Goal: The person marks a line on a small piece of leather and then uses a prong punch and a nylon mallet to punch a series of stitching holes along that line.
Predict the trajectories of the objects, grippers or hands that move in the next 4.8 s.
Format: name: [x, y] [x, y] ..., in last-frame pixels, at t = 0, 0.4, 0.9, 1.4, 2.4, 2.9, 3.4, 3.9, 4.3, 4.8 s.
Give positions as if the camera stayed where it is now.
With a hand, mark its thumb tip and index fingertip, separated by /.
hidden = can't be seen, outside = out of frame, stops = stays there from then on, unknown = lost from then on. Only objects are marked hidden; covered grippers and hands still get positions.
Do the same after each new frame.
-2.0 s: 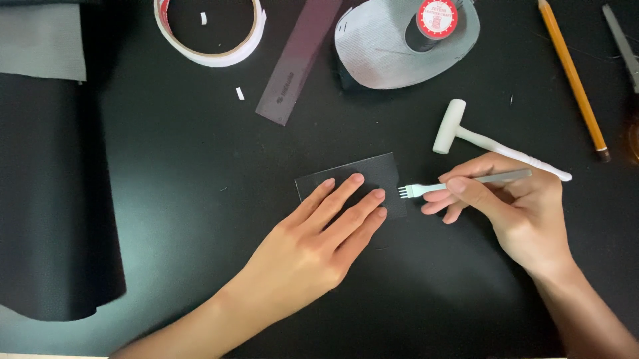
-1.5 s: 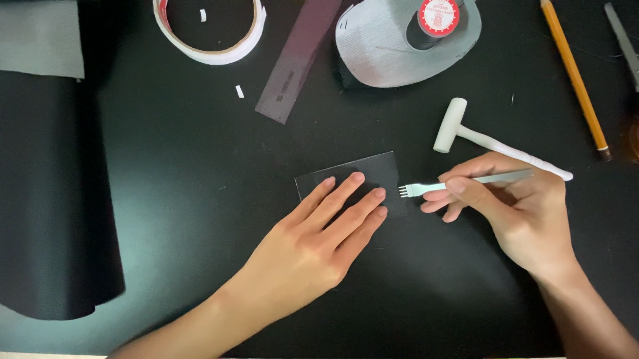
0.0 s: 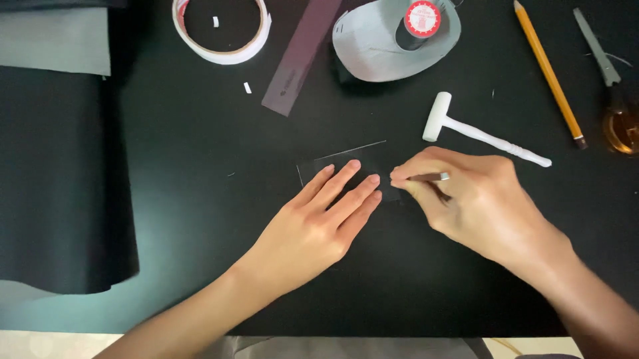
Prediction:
metal prong punch: [421, 178] [416, 182] [418, 186] [415, 175] [407, 178] [415, 177] [418, 175] [415, 177] [426, 170] [448, 165]
white nylon mallet: [476, 135] [476, 135] [475, 135] [517, 162] [485, 185] [496, 175] [599, 187] [486, 128] [487, 121] [487, 121]
left hand: [349, 213]/[376, 199] [421, 205]/[421, 170] [433, 193]/[431, 181] [419, 192]/[418, 180] [419, 189]/[414, 183] [422, 191]/[414, 188] [425, 192]/[419, 185] [421, 192]/[420, 183] [387, 184]/[401, 175] [374, 214]/[385, 193]
right hand: [405, 177]/[401, 181] [404, 187]/[404, 178] [512, 161]/[510, 142] [575, 208]/[565, 177] [536, 250]/[528, 227] [554, 241]/[546, 214] [598, 265]/[604, 233] [523, 161]/[518, 154] [408, 183]/[408, 174] [411, 180]/[413, 167]

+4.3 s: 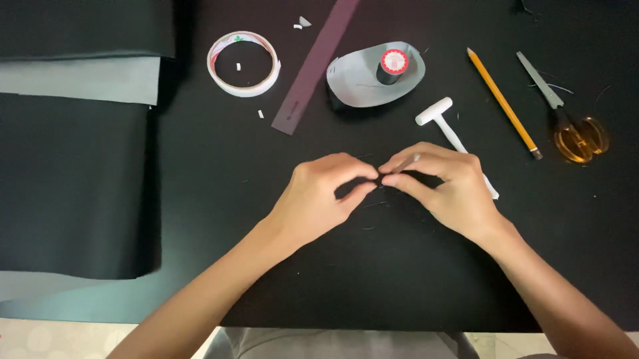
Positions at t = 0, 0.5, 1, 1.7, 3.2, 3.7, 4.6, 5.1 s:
metal prong punch: [399, 169] [418, 166] [423, 170] [422, 170] [422, 173] [421, 172] [417, 173] [414, 177]
left hand: [371, 183]/[380, 173] [364, 213]/[372, 195] [357, 205]/[367, 190] [350, 213]/[367, 194] [348, 208]/[366, 193] [349, 210]/[366, 192] [346, 205]/[365, 191] [347, 205]/[365, 192]
right hand: [386, 180]/[386, 173] [390, 180]/[391, 170] [396, 185]/[399, 177] [394, 186]/[398, 177] [395, 187]/[399, 180] [393, 189]/[397, 179] [388, 190]/[391, 180] [385, 190]/[387, 181]

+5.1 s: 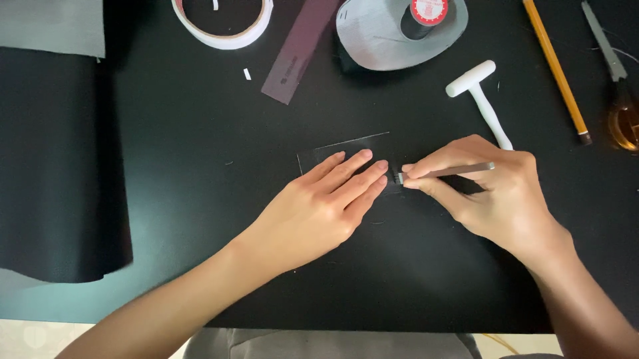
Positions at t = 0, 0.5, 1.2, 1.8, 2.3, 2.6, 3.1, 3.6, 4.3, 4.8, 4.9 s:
small black leather piece with grey edge: [350, 173] [350, 173] [349, 179] [348, 184] [412, 239] [402, 234] [397, 244] [478, 273] [400, 159] [394, 197] [393, 199]
metal prong punch: [445, 173] [414, 191] [474, 166] [525, 148] [502, 163] [492, 157] [481, 158] [503, 150] [531, 145] [459, 147] [483, 137]
left hand: [354, 196]/[379, 183] [354, 192]/[381, 182] [366, 205]/[381, 189] [372, 190]/[369, 146] [457, 227]/[469, 185] [475, 271]/[504, 232] [464, 272]/[477, 232] [472, 302]/[451, 321] [332, 199]/[351, 190] [398, 285]/[423, 258] [409, 282]/[431, 264]
right hand: [406, 185]/[410, 175] [400, 185]/[401, 193] [424, 181]/[429, 165] [511, 145]/[487, 149] [488, 167]/[458, 163] [471, 174]/[450, 163] [458, 177]/[445, 164] [464, 182]/[457, 169] [509, 145]/[503, 143] [448, 150]/[438, 152] [468, 141]/[458, 139]

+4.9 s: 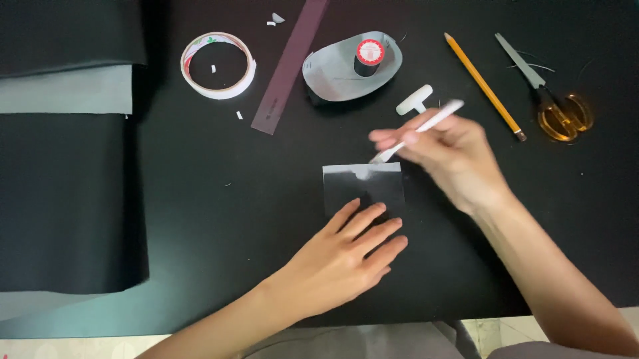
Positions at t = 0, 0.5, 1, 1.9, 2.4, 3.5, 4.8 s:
small black leather piece with grey edge: [363, 194] [368, 189] [367, 187] [365, 186] [365, 186] [360, 180] [362, 141]
metal prong punch: [415, 134] [459, 151] [444, 153] [442, 153] [443, 153] [433, 156] [419, 159]
left hand: [386, 264]/[400, 243] [394, 259]/[394, 203] [393, 259]/[392, 195] [390, 259]/[392, 194] [390, 257]/[393, 194] [360, 210]/[381, 192] [424, 156]/[418, 154]
right hand: [405, 138]/[399, 138] [445, 147]/[458, 142] [429, 152]/[450, 144] [428, 152]/[451, 146] [428, 153]/[449, 145] [409, 165]/[415, 165] [398, 175]/[416, 172]

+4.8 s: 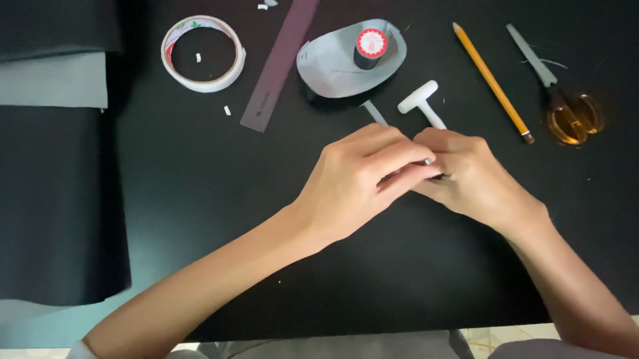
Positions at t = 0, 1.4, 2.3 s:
small black leather piece with grey edge: [362, 146] [380, 142] [380, 142]
left hand: [431, 165]/[424, 162] [374, 192]/[378, 186] [365, 190]/[373, 183]
right hand: [399, 180]/[418, 177] [426, 166]/[423, 160] [414, 173]/[410, 162]

